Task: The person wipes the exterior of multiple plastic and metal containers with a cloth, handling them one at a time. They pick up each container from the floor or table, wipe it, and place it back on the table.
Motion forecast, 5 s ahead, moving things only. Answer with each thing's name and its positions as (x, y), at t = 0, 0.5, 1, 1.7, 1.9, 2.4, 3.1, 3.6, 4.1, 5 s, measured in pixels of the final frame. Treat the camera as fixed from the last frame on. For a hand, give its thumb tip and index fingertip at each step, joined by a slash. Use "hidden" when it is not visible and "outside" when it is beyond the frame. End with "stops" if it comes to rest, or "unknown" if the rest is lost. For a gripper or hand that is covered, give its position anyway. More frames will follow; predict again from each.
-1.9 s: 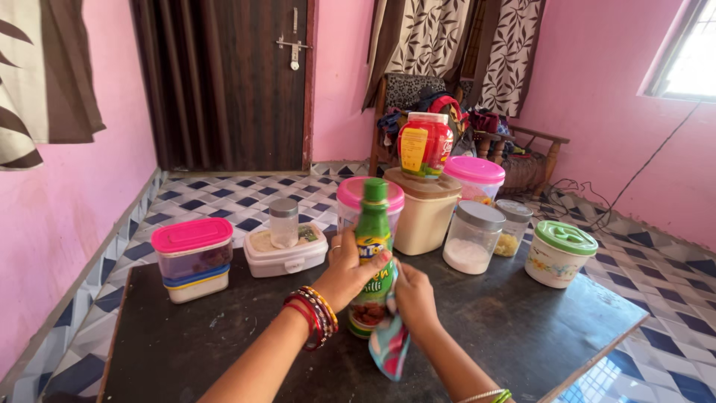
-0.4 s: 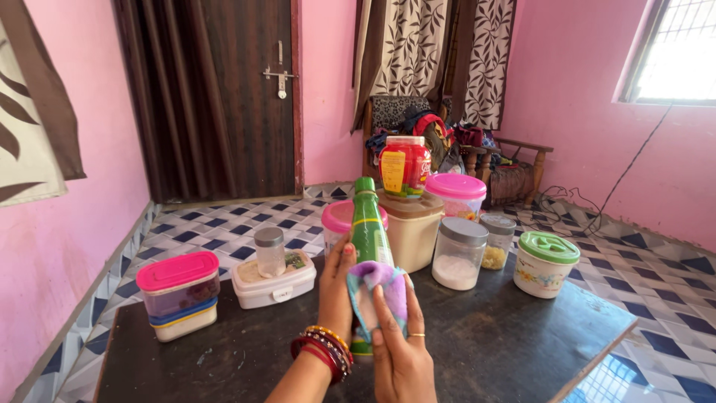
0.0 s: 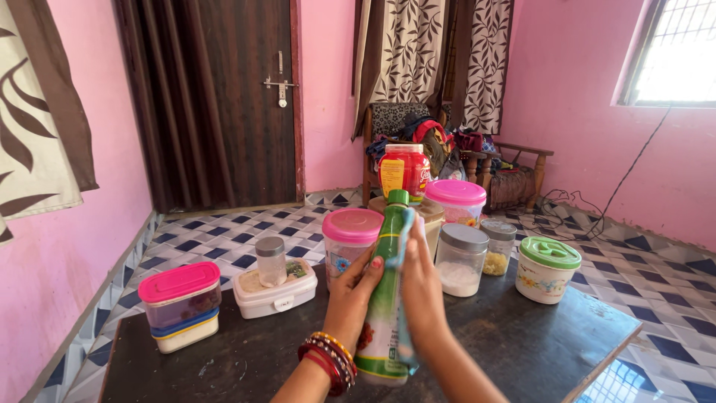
green sauce bottle: (388, 289) (369, 255) (368, 267) (366, 276) (358, 281) (328, 245) (295, 221) (293, 223) (301, 226) (301, 226)
colourful spotted cloth: (405, 285) (401, 303) (407, 357) (459, 347) stops
small clear jar with grey lid: (271, 262) (271, 262) (271, 262) (271, 262) (271, 262) (271, 262) (256, 265) (257, 268) stops
left hand: (379, 261)/(383, 247) (343, 239)/(354, 226) (349, 245)/(348, 231) (368, 267)/(344, 244) (357, 272)/(339, 251) (275, 253)/(269, 232) (258, 262)/(251, 242) (256, 268)/(249, 245) (323, 249)/(320, 228) outside
right hand: (415, 240)/(418, 215) (384, 335)/(394, 297) (408, 302)/(410, 309) (367, 337)/(384, 273) (346, 321)/(368, 287) (302, 278)/(341, 244) (269, 250)/(307, 222) (270, 258)/(309, 224) (335, 264)/(358, 234) outside

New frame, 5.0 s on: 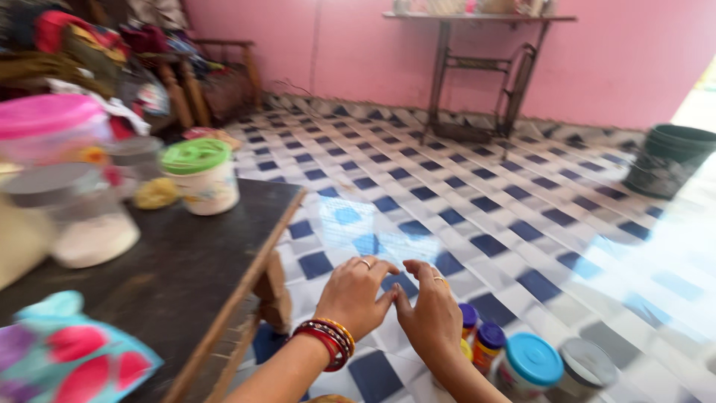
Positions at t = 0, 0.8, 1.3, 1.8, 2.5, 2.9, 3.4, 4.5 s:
colourful spotted cloth: (69, 356) (69, 356) (69, 356) (69, 356) (69, 356) (20, 385) outside outside
clear jar with orange lid: hidden (438, 293) (425, 292) (379, 228) outside outside outside outside
left hand: (396, 290)/(394, 273) (424, 310)/(422, 290) (408, 308)/(405, 285) (370, 268)/(368, 202) outside outside outside outside
right hand: (398, 287)/(409, 266) (429, 309)/(443, 270) (424, 307)/(421, 280) (376, 246)/(387, 202) (20, 343)/(76, 259) outside outside outside

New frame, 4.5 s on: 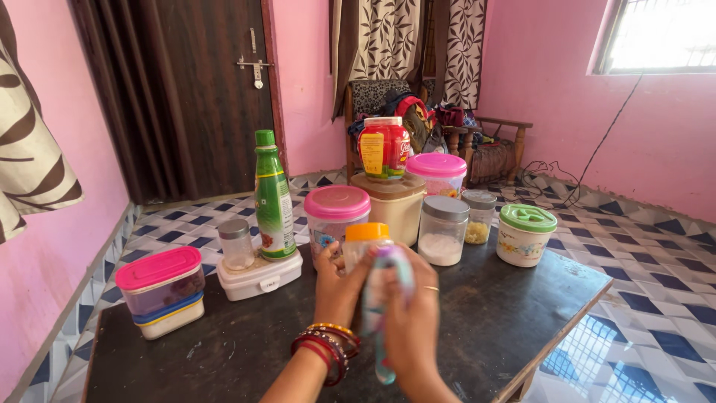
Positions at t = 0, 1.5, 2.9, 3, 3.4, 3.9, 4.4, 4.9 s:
colourful spotted cloth: (386, 293) (407, 276) (465, 298) (466, 297) (465, 296) (477, 312) stops
clear jar with orange lid: (362, 263) (378, 276) (417, 248) (417, 247) (411, 244) (404, 238) stops
left hand: (370, 253)/(340, 243) (365, 241)/(377, 238) (435, 248)/(400, 225) (435, 246)/(400, 224) (427, 244)/(395, 222) (490, 262)/(471, 233) outside outside
right hand: (393, 273)/(405, 251) (412, 223)/(386, 247) (459, 292)/(468, 276) (461, 291)/(469, 277) (459, 288)/(467, 277) (495, 276)/(524, 257) outside outside

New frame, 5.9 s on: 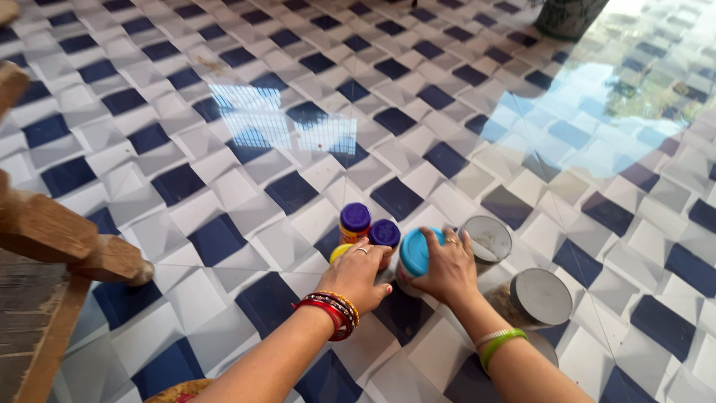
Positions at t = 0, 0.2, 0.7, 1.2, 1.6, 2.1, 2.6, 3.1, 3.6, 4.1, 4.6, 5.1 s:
floral container with blue lid: (417, 260) (424, 262) (308, 204) hidden hidden hidden hidden hidden hidden hidden hidden hidden
left hand: (388, 288)/(386, 251) (390, 300)/(378, 245) (283, 314)/(250, 183) unknown
right hand: (407, 278)/(423, 225) (406, 280)/(437, 226) (267, 237)/(330, 129) unknown

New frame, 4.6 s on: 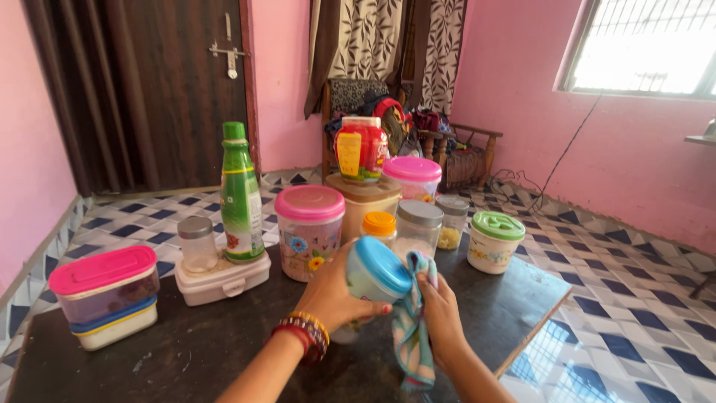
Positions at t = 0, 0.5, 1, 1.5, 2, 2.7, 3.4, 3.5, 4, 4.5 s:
colourful spotted cloth: (413, 319) (385, 251) (360, 294) (393, 365) (378, 246) (346, 302) (393, 316) (395, 316) (397, 308) (425, 309)
floral container with blue lid: (368, 283) (343, 278) (332, 256) (355, 282) (350, 285) (333, 259) (327, 286) (328, 282) (339, 268) (372, 265)
left hand: (390, 310)/(368, 244) (358, 253)/(323, 226) (338, 232)/(299, 218) (340, 243)/(337, 229) (356, 250)/(334, 229) (326, 234)/(302, 222) (352, 265)/(294, 242) (353, 267)/(295, 242) (359, 270)/(309, 240) (380, 267)/(340, 228)
right hand: (423, 274)/(414, 270) (393, 250)/(400, 238) (368, 301)/(384, 268) (403, 270)/(375, 273) (378, 253)/(388, 225) (350, 320)/(357, 283) (397, 314)/(402, 284) (394, 320)/(400, 293) (393, 315)/(399, 296) (412, 301)/(422, 284)

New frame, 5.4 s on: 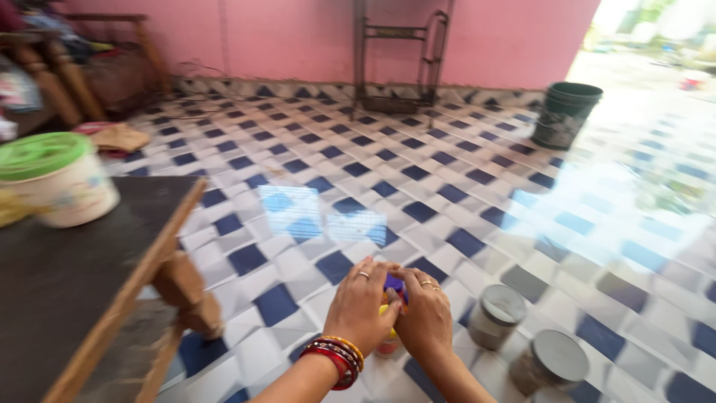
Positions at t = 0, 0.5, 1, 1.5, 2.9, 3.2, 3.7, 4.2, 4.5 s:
grey-lidded jar of brown grains: (496, 316) (496, 316) (471, 303) (454, 329) outside outside outside stops
left hand: (397, 302)/(394, 266) (460, 324)/(469, 292) (437, 319)/(445, 291) (433, 348)/(437, 311) outside outside outside outside outside
right hand: (391, 291)/(398, 273) (478, 323)/(502, 291) (454, 309)/(486, 284) (440, 339)/(467, 307) outside outside outside outside outside

